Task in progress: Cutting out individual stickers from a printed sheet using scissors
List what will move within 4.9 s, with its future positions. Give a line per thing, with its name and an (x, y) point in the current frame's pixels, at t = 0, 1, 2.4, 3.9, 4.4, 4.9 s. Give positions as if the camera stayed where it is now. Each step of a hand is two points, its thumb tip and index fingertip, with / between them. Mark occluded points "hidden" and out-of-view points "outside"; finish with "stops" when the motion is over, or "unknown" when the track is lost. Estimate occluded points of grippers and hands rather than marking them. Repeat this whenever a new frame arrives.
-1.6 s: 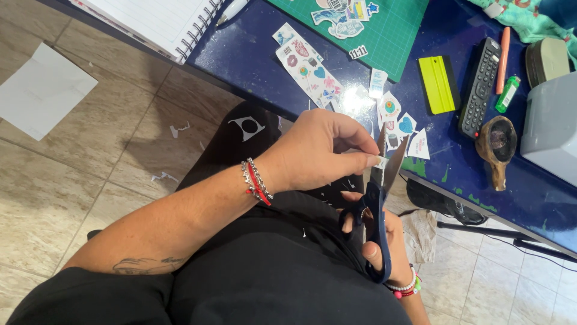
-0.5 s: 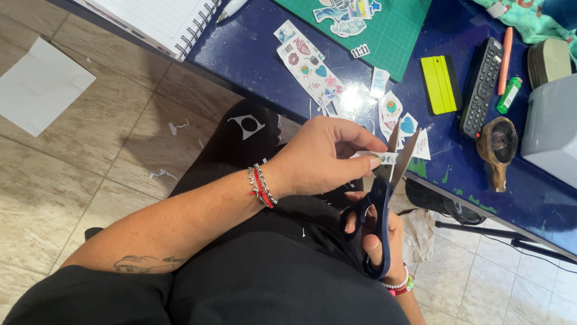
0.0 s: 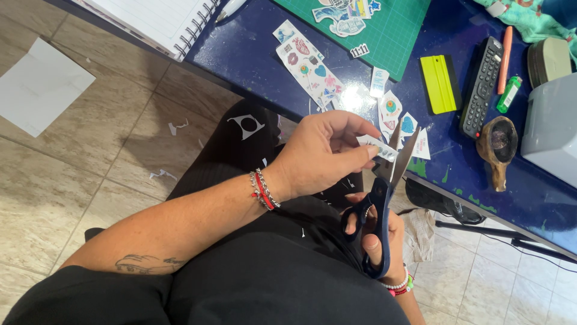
navy-handled scissors: (382, 193) (379, 193) (373, 195) stops
left hand: (375, 149)/(378, 141) (373, 151)/(368, 131) (374, 151)/(366, 125) (369, 158)/(360, 121) (372, 166)/(361, 131) (373, 165)/(362, 131)
right hand: (369, 238)/(349, 199) (369, 242)/(344, 201) (365, 243)/(342, 209) stops

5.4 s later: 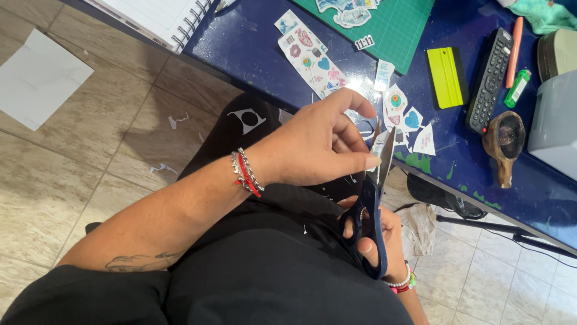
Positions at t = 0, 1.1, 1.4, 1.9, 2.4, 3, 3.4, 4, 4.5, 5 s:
narrow moon-phase sticker: (378, 148) (375, 163) (368, 165) (371, 166) (376, 166) (374, 173) (374, 172) (382, 161) (382, 155) (378, 153)
left hand: (375, 164)/(372, 122) (373, 154)/(364, 118) (371, 155)/(364, 115) (369, 159)/(365, 120) (375, 158)/(366, 122) (369, 166)/(367, 128) (373, 162)/(369, 123) (378, 166)/(376, 133) (371, 158)/(370, 127) (368, 151)/(365, 119)

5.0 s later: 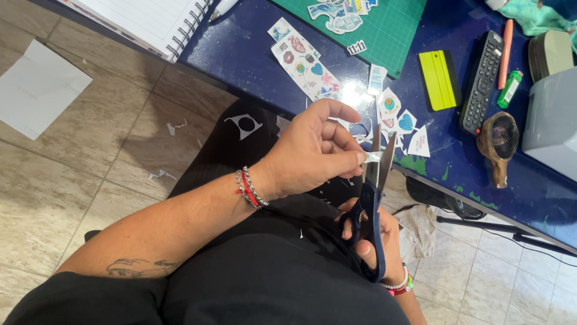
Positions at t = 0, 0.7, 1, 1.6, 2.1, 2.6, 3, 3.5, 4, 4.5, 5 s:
navy-handled scissors: (371, 195) (368, 199) (370, 200) (374, 196) (375, 193) (383, 173) (383, 150) (383, 144) (420, 156) (439, 133) (448, 127)
narrow moon-phase sticker: (371, 157) (364, 159) (367, 163) (375, 161) (377, 159) (377, 128) (374, 106) (371, 92) (391, 39) (401, 61) (411, 86)
left hand: (361, 156)/(358, 124) (362, 152)/(354, 115) (364, 158)/(359, 119) (369, 158)/(361, 131) (370, 155)/(363, 128) (365, 117)/(367, 116) (358, 107)/(368, 101) (358, 89)/(371, 89) (387, 38)/(394, 37) (397, 61)/(410, 61) (407, 64)/(410, 64)
right hand: (363, 246)/(342, 213) (363, 252)/(338, 214) (364, 250)/(339, 210) (369, 246)/(341, 209) (367, 244)/(344, 210) (376, 218)/(352, 191) (374, 186)/(357, 171) (374, 178)/(355, 165) (386, 191)/(388, 164) (413, 159)/(404, 139) (420, 153)/(412, 133)

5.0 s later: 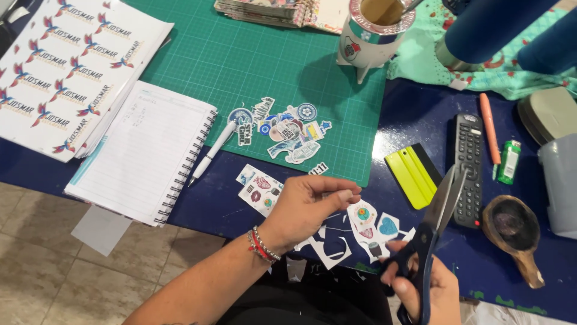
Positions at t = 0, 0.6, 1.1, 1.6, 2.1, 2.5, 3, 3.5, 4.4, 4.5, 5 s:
navy-handled scissors: (424, 240) (438, 236) (437, 258) (540, 257) (536, 268) (408, 312) outside outside outside outside outside
narrow moon-phase sticker: (354, 220) (369, 261) (356, 278) (309, 140) hidden hidden hidden hidden hidden hidden hidden
white sticker with blue lettering: (344, 195) (344, 195) (344, 195) (344, 195) (345, 196) (353, 209) (319, 275) (317, 287) stops
left hand: (352, 195)/(358, 190) (357, 279)/(384, 241) (352, 291)/(358, 242) (310, 148)/(312, 144) (351, 204)/(346, 185) (357, 213)/(357, 210) (315, 288)/(320, 275) (313, 306)/(322, 291) (313, 306)/(320, 301) stops
right hand: (395, 278)/(391, 246) (370, 262)/(391, 237) (371, 287)/(383, 260) (472, 254)/(501, 244) (472, 254)/(499, 246) outside/(382, 323) outside outside outside outside outside

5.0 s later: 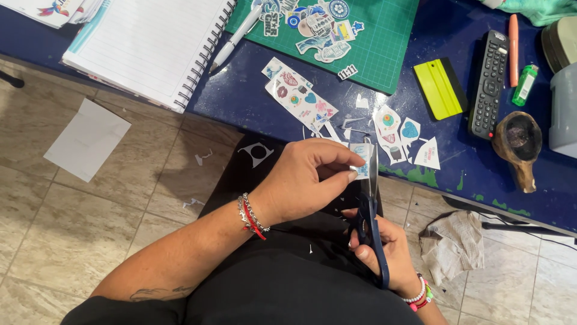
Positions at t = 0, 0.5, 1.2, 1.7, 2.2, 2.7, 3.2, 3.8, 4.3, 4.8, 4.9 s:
navy-handled scissors: (369, 207) (368, 206) (369, 205) (369, 206) (367, 206) (371, 206) (380, 209) (383, 209) (380, 207) stops
white sticker with blue lettering: (360, 162) (362, 169) (362, 167) (362, 168) (360, 167) (366, 171) (376, 180) (378, 183) (371, 180) (366, 173) (365, 172)
left hand: (350, 173)/(363, 169) (349, 179)/(362, 176) (360, 183)/(360, 158) (354, 176)/(365, 158) (359, 166)/(362, 164) (364, 173)/(362, 163) (380, 187)/(364, 185) (386, 187)/(364, 195) (376, 184)/(360, 187) (368, 171)/(359, 179) (366, 170)/(357, 174)
right hand: (358, 248)/(354, 245) (360, 250)/(343, 214) (362, 250)/(346, 217) (363, 252)/(347, 221) (362, 253)/(347, 223) (365, 253)/(346, 216) (369, 253)/(351, 214) (368, 250)/(369, 232) (365, 252)/(351, 215) (364, 253)/(351, 221) (364, 252)/(350, 222)

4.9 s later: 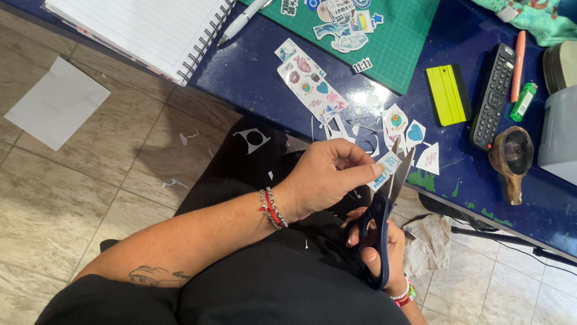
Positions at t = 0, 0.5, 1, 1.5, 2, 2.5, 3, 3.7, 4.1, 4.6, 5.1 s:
white sticker with blue lettering: (384, 172) (377, 164) (380, 171) (391, 181) (393, 183) (389, 178) (397, 182) (383, 168) (381, 162) (378, 156) (377, 161)
left hand: (380, 169)/(370, 173) (378, 157)/(363, 169) (376, 165)/(360, 176) (388, 185)/(371, 194) (392, 186)/(372, 198) (384, 179)/(369, 189) (396, 186)/(378, 200) (374, 165)/(367, 174) (371, 159)/(363, 163) (370, 147)/(364, 154) (373, 169)/(353, 180)
right hand: (368, 252)/(352, 219) (363, 255)/(348, 224) (369, 257)/(343, 217) (375, 254)/(352, 214) (374, 252)/(355, 216) (371, 252)/(356, 216) (373, 250)/(356, 223) (370, 252)/(365, 231) (367, 252)/(353, 222) (362, 248)/(353, 226) (372, 252)/(349, 218)

